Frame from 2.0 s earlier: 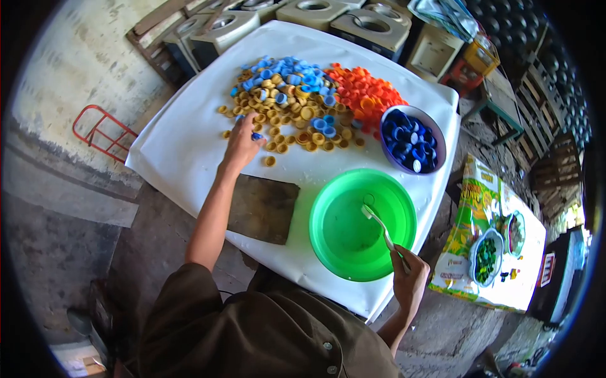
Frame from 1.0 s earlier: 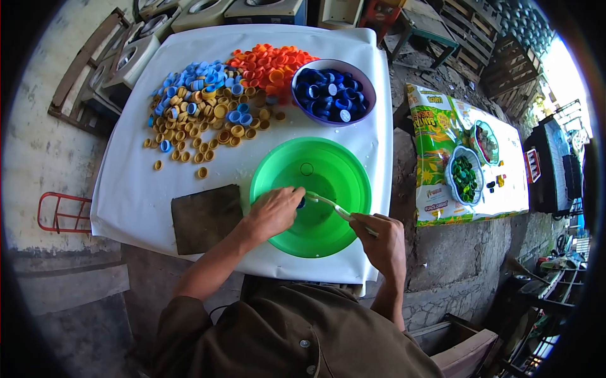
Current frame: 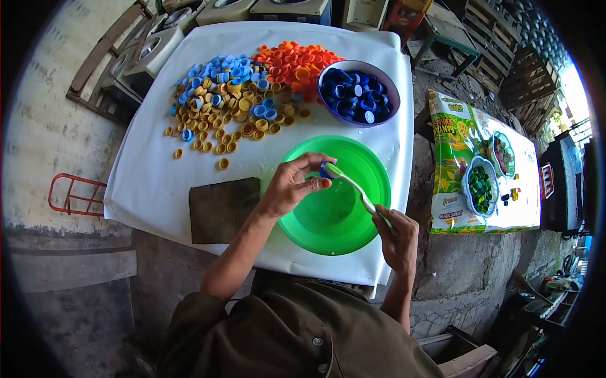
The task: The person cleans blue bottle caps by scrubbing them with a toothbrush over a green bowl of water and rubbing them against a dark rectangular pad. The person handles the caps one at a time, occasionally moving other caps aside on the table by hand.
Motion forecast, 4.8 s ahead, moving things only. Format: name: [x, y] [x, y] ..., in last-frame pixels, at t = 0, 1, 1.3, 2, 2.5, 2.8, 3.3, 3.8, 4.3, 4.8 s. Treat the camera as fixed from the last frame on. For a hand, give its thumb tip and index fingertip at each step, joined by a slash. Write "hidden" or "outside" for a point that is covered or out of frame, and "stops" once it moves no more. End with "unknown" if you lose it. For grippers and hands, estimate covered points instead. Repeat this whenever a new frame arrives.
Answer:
white and green toothbrush: [363, 195] [350, 186] [354, 186] [352, 190] [355, 198] [361, 202] [371, 214] [357, 226] [355, 197] [342, 188]
dark blue bottle cap: [326, 170] [327, 170] [311, 166] [324, 171] [315, 163] [313, 163] [329, 198] [294, 175] [236, 222] hidden
left hand: [326, 182]/[333, 161] [318, 170]/[333, 160] [309, 165]/[314, 154] [316, 175]/[324, 160] [304, 168]/[314, 144] [312, 173]/[314, 152] [327, 202]/[338, 192] [290, 184]/[303, 179] [241, 228]/[240, 214] [240, 223]/[238, 214]
right hand: [375, 217]/[375, 206] [361, 212]/[363, 198] [365, 212]/[367, 200] [360, 214]/[362, 200] [364, 226]/[367, 212] [369, 229]/[374, 218] [369, 243]/[376, 232] [360, 254]/[368, 244] [364, 223]/[369, 216] [358, 210]/[361, 202]

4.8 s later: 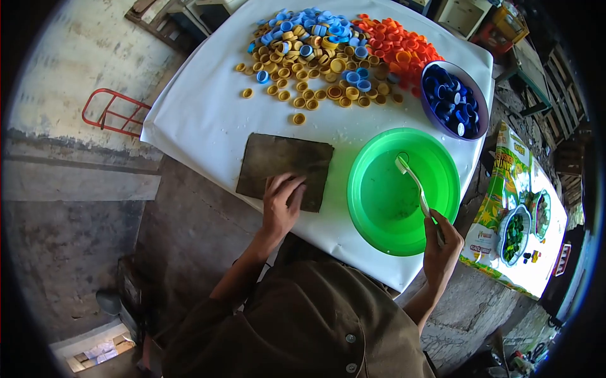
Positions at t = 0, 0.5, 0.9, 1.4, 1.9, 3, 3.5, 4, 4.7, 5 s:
white and green toothbrush: [420, 191] [419, 189] [415, 191] [414, 189] hidden [403, 186] [405, 189] [415, 191] [440, 209] [434, 207]
dark blue bottle cap: hidden hidden hidden [280, 165] hidden [269, 163] [281, 163] [292, 146] hidden hidden
left hand: [300, 188]/[302, 178] [284, 178]/[281, 171] [290, 181]/[290, 173] [281, 168]/[279, 155] [288, 166]/[290, 154] [276, 168]/[267, 155] [287, 168]/[279, 157] [297, 151]/[293, 138] [462, 115]/[467, 98] [426, 94]/[420, 71]

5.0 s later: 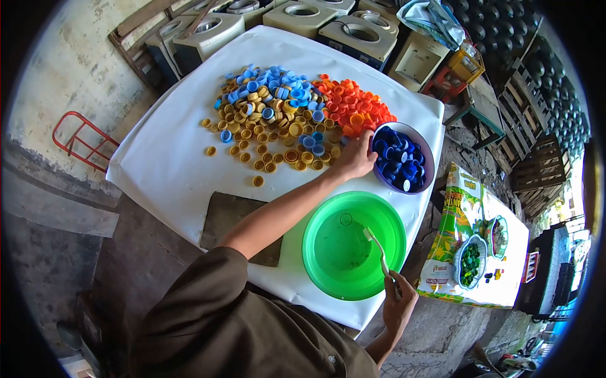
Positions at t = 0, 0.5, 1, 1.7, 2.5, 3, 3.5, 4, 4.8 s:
white and green toothbrush: [383, 256] [372, 256] [367, 267] [360, 272] [361, 261] [370, 264] [358, 264] [338, 265] [335, 280]
left hand: [375, 155]/[371, 134] [381, 177]/[373, 157] [308, 135]/[310, 126] [253, 135]/[256, 129] [235, 132]/[236, 126] [253, 156]/[254, 145] [212, 132]/[214, 127] [238, 149]/[244, 142] [253, 157]/[258, 155]
right hand: [387, 278]/[391, 273] [374, 279]/[378, 274] [365, 291]/[369, 288] [356, 297]/[359, 293] [354, 293]/[361, 284] [354, 297]/[365, 289] [347, 293]/[356, 287] [337, 286]/[339, 283] [335, 291]/[336, 293]

